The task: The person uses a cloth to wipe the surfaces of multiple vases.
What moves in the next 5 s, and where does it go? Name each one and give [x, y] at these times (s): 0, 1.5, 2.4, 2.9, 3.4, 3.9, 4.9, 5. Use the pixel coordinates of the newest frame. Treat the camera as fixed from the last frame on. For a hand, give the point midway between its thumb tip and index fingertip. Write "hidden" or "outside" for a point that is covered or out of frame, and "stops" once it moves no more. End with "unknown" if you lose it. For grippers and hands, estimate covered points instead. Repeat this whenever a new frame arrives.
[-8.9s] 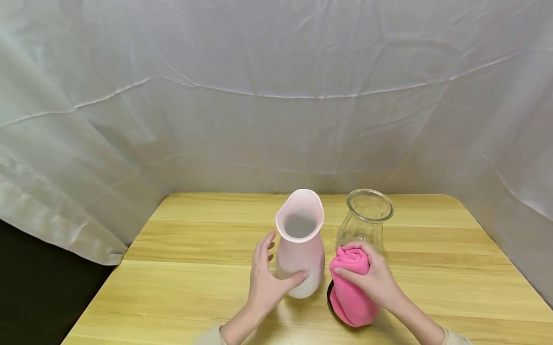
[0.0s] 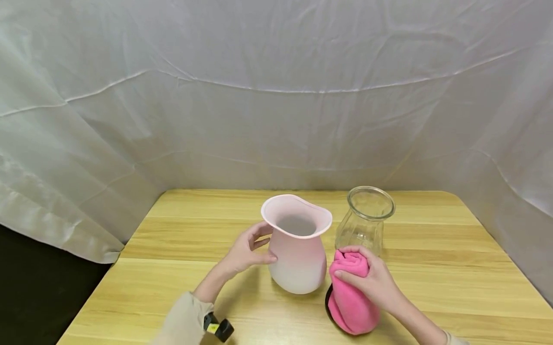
pink cloth: [350, 296] [340, 277] [342, 301] [345, 281] [337, 290] [337, 293] [353, 316] [356, 312]
left hand: [279, 239] [285, 252] stops
right hand: [339, 261] [330, 249] [327, 271] [330, 250] [324, 261] [326, 265] [331, 280] [338, 274]

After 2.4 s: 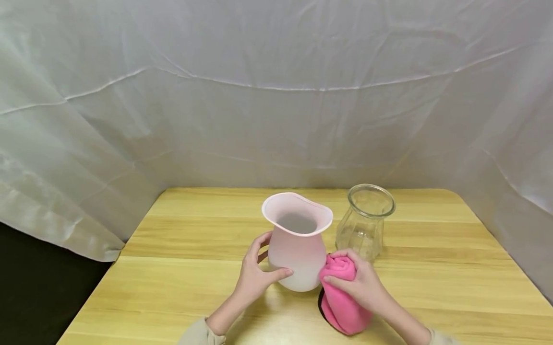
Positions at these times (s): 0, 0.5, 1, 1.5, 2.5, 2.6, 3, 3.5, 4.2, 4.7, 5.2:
pink and white vase: [297, 246] [297, 246] [296, 246] [296, 246] [297, 246] [297, 246] [296, 240] [292, 229] [286, 213] stops
pink cloth: [342, 299] [345, 279] [337, 288] [337, 291] [353, 313] [357, 310] [373, 294] [385, 292] [393, 294] [441, 301] [438, 302]
left hand: [285, 250] [285, 250] [285, 251] [285, 251] [285, 250] [285, 250] [283, 245] [280, 233] [275, 218] [258, 232] [252, 246]
right hand: [328, 269] [331, 248] [324, 259] [327, 263] [332, 278] [338, 272] [363, 258] [377, 255] [385, 257] [419, 251] [407, 255]

